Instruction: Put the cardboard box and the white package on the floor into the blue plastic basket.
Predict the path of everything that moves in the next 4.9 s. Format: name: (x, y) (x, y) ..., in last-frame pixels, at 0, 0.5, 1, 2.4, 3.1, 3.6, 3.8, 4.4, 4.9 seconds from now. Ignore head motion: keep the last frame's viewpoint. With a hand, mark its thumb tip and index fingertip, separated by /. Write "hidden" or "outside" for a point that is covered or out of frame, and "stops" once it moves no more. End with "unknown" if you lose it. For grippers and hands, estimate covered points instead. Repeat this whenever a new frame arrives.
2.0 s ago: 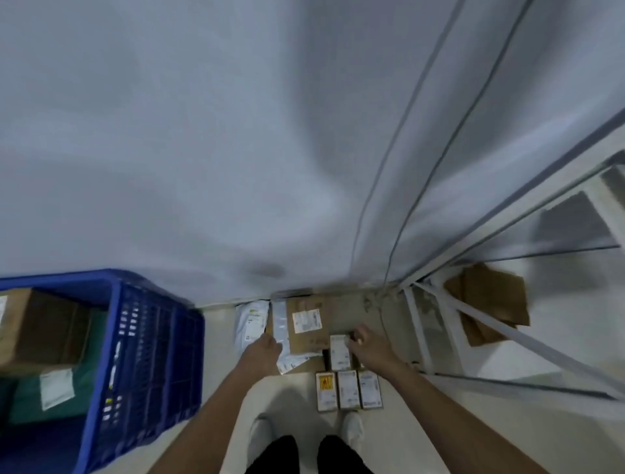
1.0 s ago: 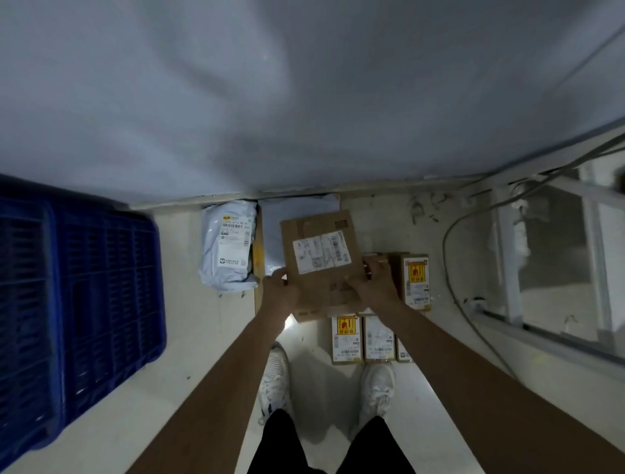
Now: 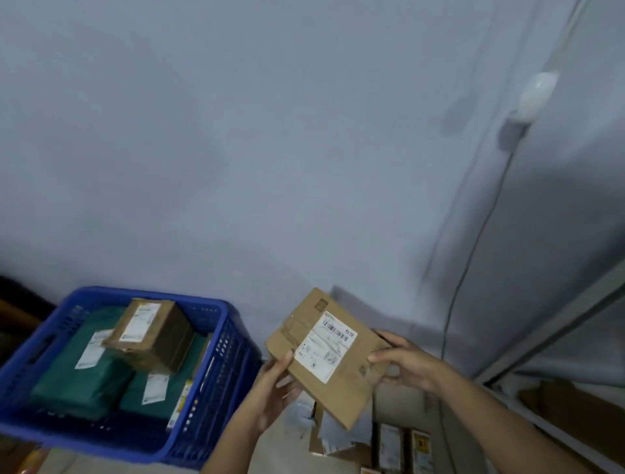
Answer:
flat cardboard box with white label: (329, 356) (195, 380) (89, 422) (141, 399) (146, 405) (145, 403) (142, 400) (155, 391) (155, 391)
left hand: (296, 356)/(300, 359) (128, 411)/(146, 402) outside/(12, 446) (83, 404)/(83, 404) (87, 414)/(98, 403) (86, 416)/(87, 412) (88, 402)/(89, 401) (112, 327)/(127, 316) (143, 456)/(166, 430)
right hand: (367, 363)/(362, 335) (199, 404)/(236, 371) (67, 430)/(119, 390) (146, 387)/(157, 383) (154, 390)/(171, 388) (146, 386)/(169, 386) (142, 385)/(167, 384) (129, 362)/(163, 357) outside

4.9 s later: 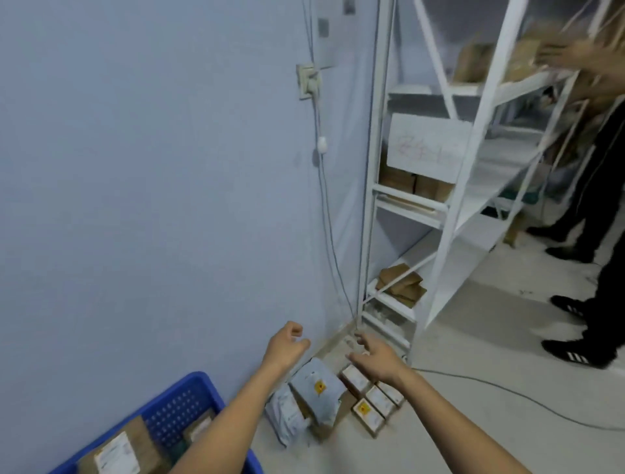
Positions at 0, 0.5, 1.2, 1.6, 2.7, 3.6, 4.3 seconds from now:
small box with yellow fragile sticker: (369, 362) (369, 362) (369, 362) (369, 362) (369, 362) (372, 312) (355, 345)
left hand: (307, 342)/(304, 332) (405, 279)/(397, 276) (404, 250)/(400, 251) (377, 254)/(374, 255) (375, 369)/(373, 367) (378, 320)/(373, 325) (353, 356)/(348, 366)
right hand: (345, 354)/(353, 334) (451, 295)/(450, 280) (433, 256)/(434, 250) (404, 258)/(401, 254) (382, 362)/(380, 355) (381, 310)/(377, 307) (356, 325)/(344, 325)

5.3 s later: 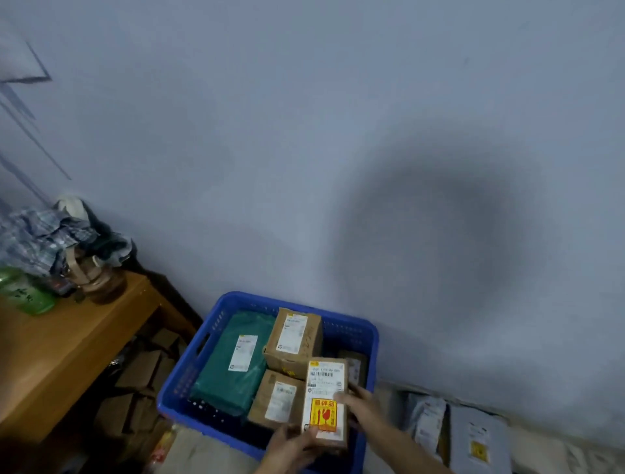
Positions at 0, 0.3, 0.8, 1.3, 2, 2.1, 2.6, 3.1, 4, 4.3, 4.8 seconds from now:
small box with yellow fragile sticker: (325, 402) (342, 378) (338, 362) (330, 365) (328, 362) stops
left hand: (321, 434)/(314, 425) (332, 398)/(330, 395) (329, 376)/(332, 376) (332, 380)/(335, 378) (333, 380)/(335, 376) (334, 374)/(335, 368) (341, 351)/(345, 348) outside outside outside outside
right hand: (333, 402)/(336, 387) (341, 383)/(352, 377) (334, 369)/(343, 363) (332, 373)/(335, 366) (334, 372)/(348, 374) (339, 370)/(348, 369) (383, 389)/(389, 384) outside outside outside outside

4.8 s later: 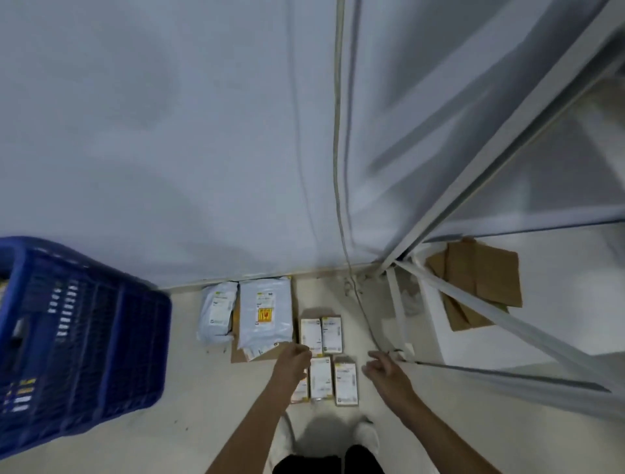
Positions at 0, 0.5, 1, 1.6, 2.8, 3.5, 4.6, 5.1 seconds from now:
small box with white label: (311, 335) (311, 336) (321, 343) (303, 330) outside outside (51, 300) (36, 302)
left hand: (314, 356)/(311, 357) (305, 352)/(311, 342) (318, 361)/(316, 357) (271, 329)/(233, 305) outside outside (19, 339)/(39, 333) outside/(6, 340)
right hand: (361, 369)/(365, 357) (323, 351)/(330, 339) (323, 352)/(331, 339) (322, 345)/(306, 301) outside outside (46, 317)/(72, 299) (8, 330)/(51, 305)

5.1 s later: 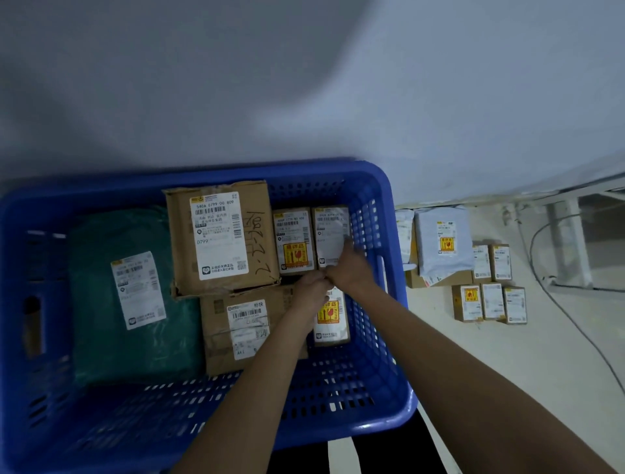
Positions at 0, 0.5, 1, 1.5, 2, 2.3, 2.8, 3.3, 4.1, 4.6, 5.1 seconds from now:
small box with white label: (515, 305) (515, 305) (515, 305) (515, 305) (515, 305) (515, 305) (515, 305) (514, 306) outside outside hidden
left hand: (332, 287)/(337, 279) (373, 257)/(361, 237) outside outside outside outside (597, 342)/(597, 334) (511, 330)/(511, 324) outside outside unknown
right hand: (324, 267)/(343, 240) (406, 267)/(426, 227) outside outside outside outside outside/(623, 324) (528, 317)/(526, 307) outside outside unknown

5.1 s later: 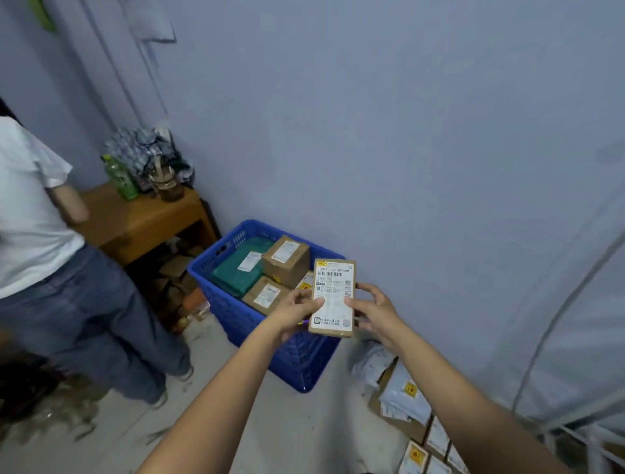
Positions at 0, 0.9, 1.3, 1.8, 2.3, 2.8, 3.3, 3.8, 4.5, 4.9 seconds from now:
small box with white label: (333, 297) (293, 222) (309, 242) (294, 302) (298, 320) (297, 306) stops
left hand: (323, 302)/(317, 298) (288, 217)/(284, 218) (301, 231)/(301, 233) (286, 289)/(289, 292) (289, 310)/(290, 314) (293, 285)/(296, 288) (309, 247)/(310, 252) (372, 322)/(372, 324) (458, 410)/(456, 411) (501, 395)/(498, 396)
right hand: (344, 302)/(351, 287) (299, 212)/(307, 212) (312, 233)/(320, 237) (299, 294)/(308, 297) (303, 313)/(307, 313) (301, 297)/(313, 301) (318, 270)/(330, 273) (399, 374)/(414, 379) outside (542, 445)/(547, 448)

